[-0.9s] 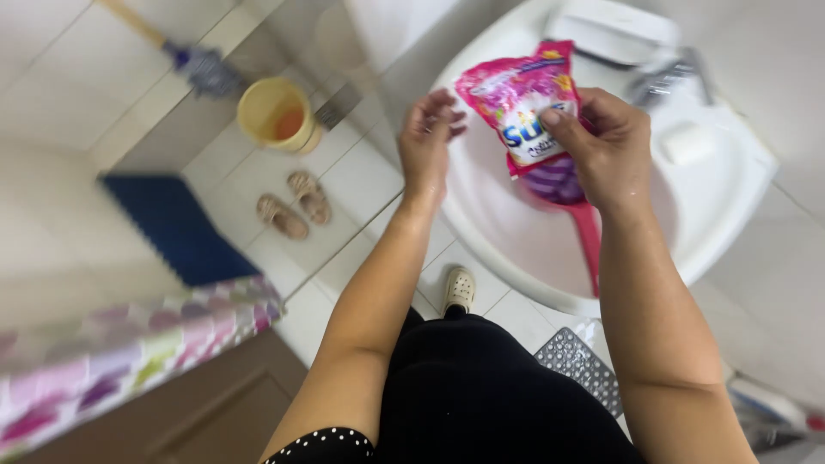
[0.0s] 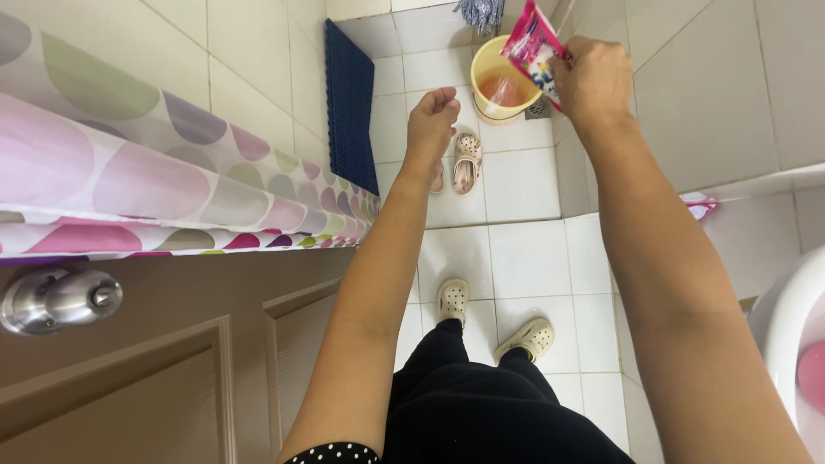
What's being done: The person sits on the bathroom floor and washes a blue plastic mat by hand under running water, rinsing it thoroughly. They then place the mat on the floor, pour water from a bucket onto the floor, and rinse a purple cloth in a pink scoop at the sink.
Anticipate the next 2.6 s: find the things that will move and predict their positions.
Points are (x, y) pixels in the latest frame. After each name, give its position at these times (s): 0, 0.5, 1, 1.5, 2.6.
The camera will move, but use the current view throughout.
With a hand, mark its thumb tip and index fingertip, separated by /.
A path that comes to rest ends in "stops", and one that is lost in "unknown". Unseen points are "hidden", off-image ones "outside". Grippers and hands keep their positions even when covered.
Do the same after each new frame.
pink Surf detergent sachet: (536, 54) (509, 46) (489, 58) (676, 31) outside
left hand: (456, 101)/(455, 90) (456, 89)/(456, 79) (459, 82)/(460, 69) (538, 86)/(541, 70) outside
right hand: (554, 60)/(566, 59) (526, 44)/(536, 40) (508, 48)/(517, 48) (690, 41)/(693, 38) outside

